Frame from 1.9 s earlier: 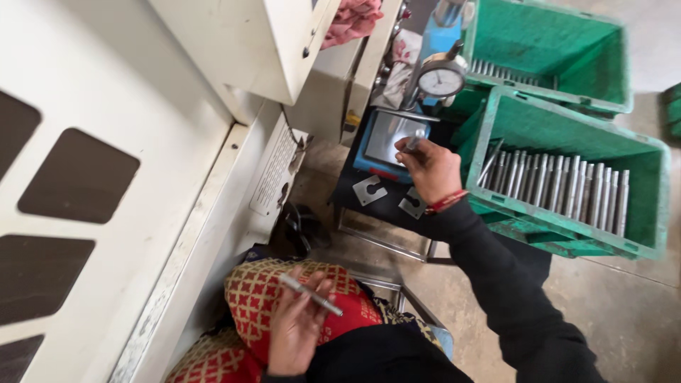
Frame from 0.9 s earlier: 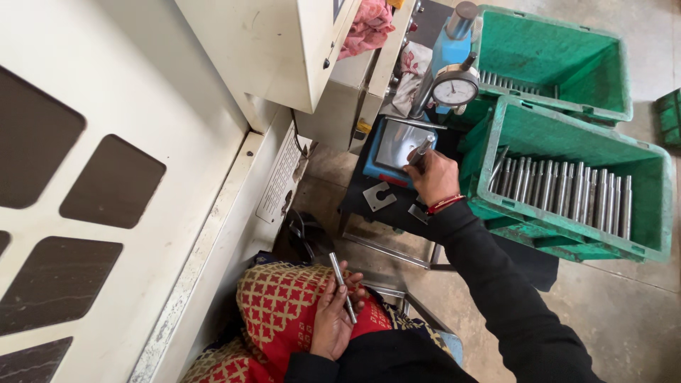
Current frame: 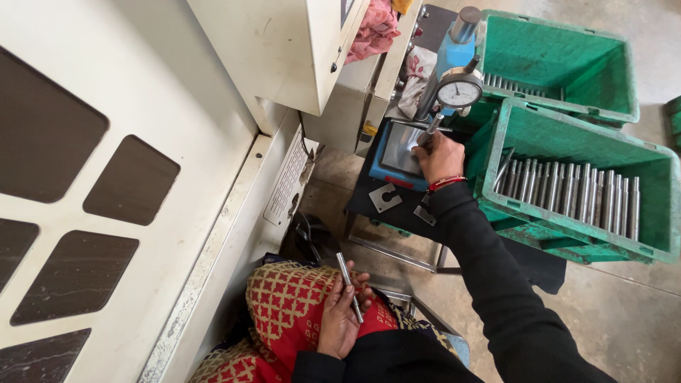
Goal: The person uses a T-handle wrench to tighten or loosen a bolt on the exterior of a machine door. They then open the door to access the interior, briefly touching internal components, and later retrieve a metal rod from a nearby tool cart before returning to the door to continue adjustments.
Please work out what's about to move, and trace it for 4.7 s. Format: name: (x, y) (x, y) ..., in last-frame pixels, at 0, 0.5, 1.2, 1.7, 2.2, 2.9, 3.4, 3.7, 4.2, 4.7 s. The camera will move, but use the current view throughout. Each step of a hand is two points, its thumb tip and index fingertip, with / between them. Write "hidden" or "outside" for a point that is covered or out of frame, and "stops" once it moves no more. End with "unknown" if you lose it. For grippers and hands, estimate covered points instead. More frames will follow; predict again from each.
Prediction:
machined steel rod: (430, 130) (431, 127) (397, 165) (337, 290) (336, 294) (331, 298) stops
machined steel rod: (349, 287) (350, 285) (342, 283) (348, 284) (429, 147) (424, 148) (425, 131) (423, 131) (421, 134) (401, 186)
left hand: (350, 283)/(351, 262) (351, 282)/(350, 261) (335, 280)/(337, 261) (334, 278)/(344, 260) (331, 280)/(340, 263) (326, 282)/(335, 267) (323, 282)/(332, 268) stops
right hand: (414, 149)/(424, 142) (414, 147)/(424, 138) (396, 197)/(389, 193) (352, 290)/(350, 275) (418, 160)/(424, 153) (408, 161)/(423, 155) (409, 149)/(424, 140) (408, 146)/(423, 137) (406, 149)/(424, 133) (394, 194)/(394, 193)

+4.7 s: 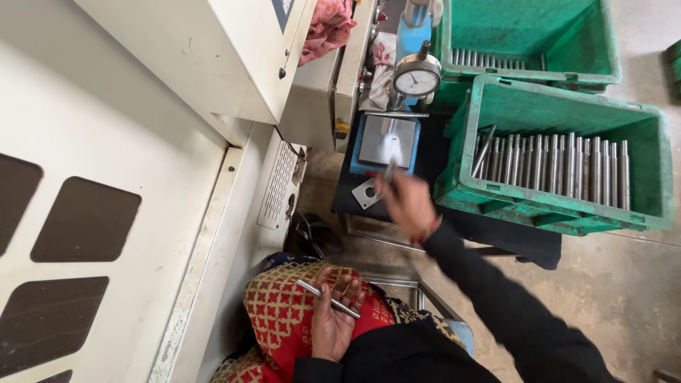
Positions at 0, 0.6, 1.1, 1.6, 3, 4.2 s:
machined steel rod: (329, 299) (344, 276) (396, 248) (384, 237) (364, 299) (370, 238)
machined steel rod: (388, 177) (354, 270) (404, 244) (391, 235) (363, 290) (374, 235)
slotted metal gauge plate: (366, 194) (366, 194) (367, 195) (340, 234) (350, 281) (339, 291)
left hand: (323, 284)/(329, 269) (345, 270)/(349, 255) (367, 202)/(327, 190) (332, 239)/(333, 232) (336, 265)/(349, 269) (326, 275)/(338, 282)
right hand: (381, 186)/(382, 184) (358, 283)/(359, 270) (394, 247)/(391, 250) (384, 243)/(380, 245) (356, 295)/(363, 283) (359, 234)/(360, 241)

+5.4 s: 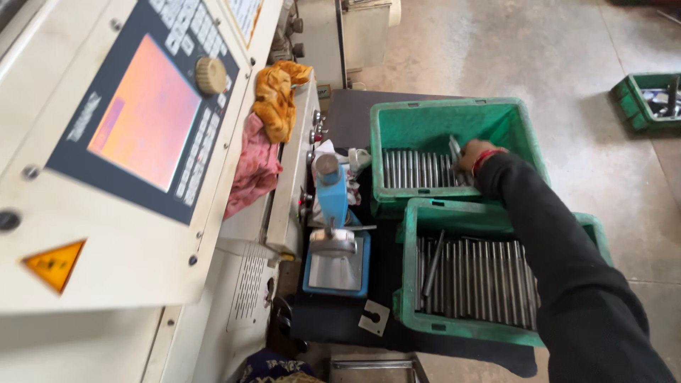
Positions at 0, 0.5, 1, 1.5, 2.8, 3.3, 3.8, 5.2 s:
left hand: (311, 354)/(319, 349) (319, 355)/(325, 346) (336, 320)/(323, 297) (300, 372)/(307, 358) outside/(273, 379) outside outside outside
right hand: (454, 171)/(461, 164) (459, 160)/(459, 155) (463, 140)/(463, 140) (451, 236)/(467, 218) (451, 210)/(468, 197) (457, 187)/(462, 184) (473, 165)/(475, 179) outside

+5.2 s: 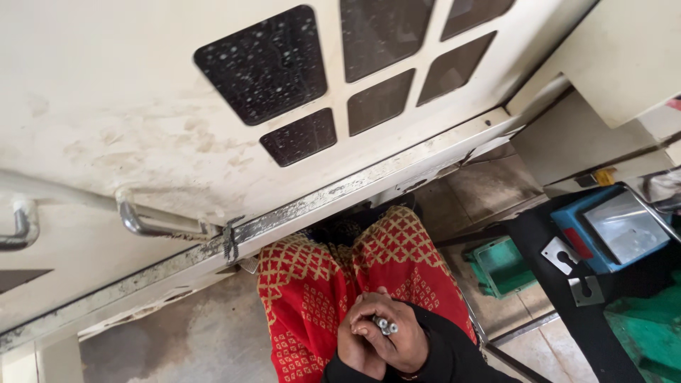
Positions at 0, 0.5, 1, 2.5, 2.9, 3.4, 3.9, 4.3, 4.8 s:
stepped steel rod: (382, 323) (380, 347) hidden (35, 323) (49, 269) (62, 284) (57, 288) stops
stepped steel rod: (392, 329) (390, 353) hidden (258, 274) (200, 231) (197, 241) stops
left hand: (359, 301)/(378, 294) (361, 304)/(380, 301) (362, 300)/(380, 300) outside/(13, 238) outside/(74, 247) outside/(94, 268) outside/(92, 271) outside/(95, 272) outside/(102, 271)
right hand: (361, 324)/(355, 317) (357, 342)/(355, 333) (362, 366)/(350, 352) (225, 301)/(216, 272) (164, 262)/(174, 231) (160, 264)/(166, 243) (169, 261)/(163, 244) (177, 265)/(167, 244) (175, 268)/(168, 243)

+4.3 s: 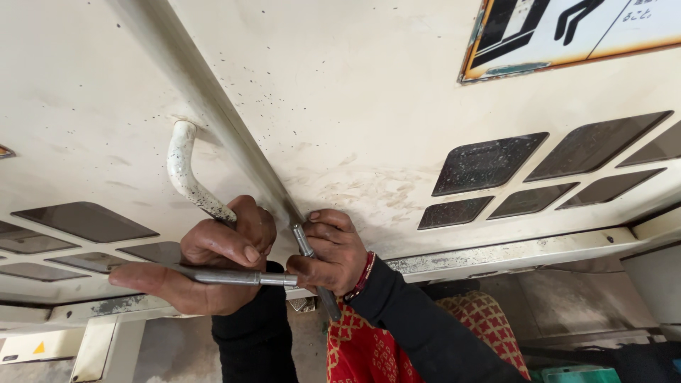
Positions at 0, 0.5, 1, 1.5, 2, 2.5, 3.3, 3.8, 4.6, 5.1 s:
left hand: (108, 290)/(247, 272) (112, 294)/(250, 273) (110, 297)/(249, 277) (110, 302)/(248, 279) (109, 302)/(240, 279) (106, 306)/(242, 278) (105, 308)/(242, 281) (121, 306)/(203, 269) (165, 273)/(131, 270) (185, 268)/(133, 276)

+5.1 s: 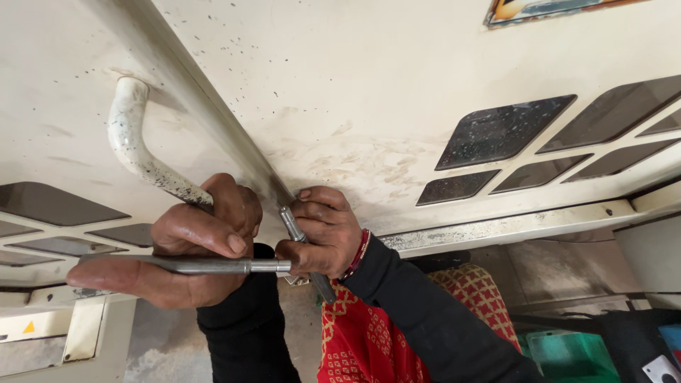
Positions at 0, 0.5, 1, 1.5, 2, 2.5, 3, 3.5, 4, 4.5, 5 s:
stepped steel rod: (186, 265) (187, 265) (186, 265) (187, 267) (190, 268) (195, 271) (195, 271) (201, 274) (201, 272) (218, 263) (222, 251)
stepped steel rod: (308, 254) (308, 254) (307, 254) (307, 254) (307, 254) (307, 253) (307, 254) (312, 254) (309, 259) (316, 256) (317, 244)
left hand: (162, 253)/(97, 266) (178, 239)/(93, 256) (194, 220)/(95, 261) (170, 251)/(98, 272) (81, 312)/(230, 255) (114, 289)/(241, 247) (119, 283)/(243, 247) (126, 289)/(249, 245) (123, 297)/(248, 249) (142, 299)/(253, 241) (129, 274)/(257, 231)
right hand: (278, 272)/(283, 251) (276, 274)/(284, 250) (275, 269)/(284, 251) (273, 268)/(281, 250) (271, 265)/(281, 248) (270, 266)/(279, 247) (269, 268)/(279, 246) (273, 272)/(282, 248) (274, 273)/(277, 257) (274, 263)/(280, 260) (273, 240)/(286, 240)

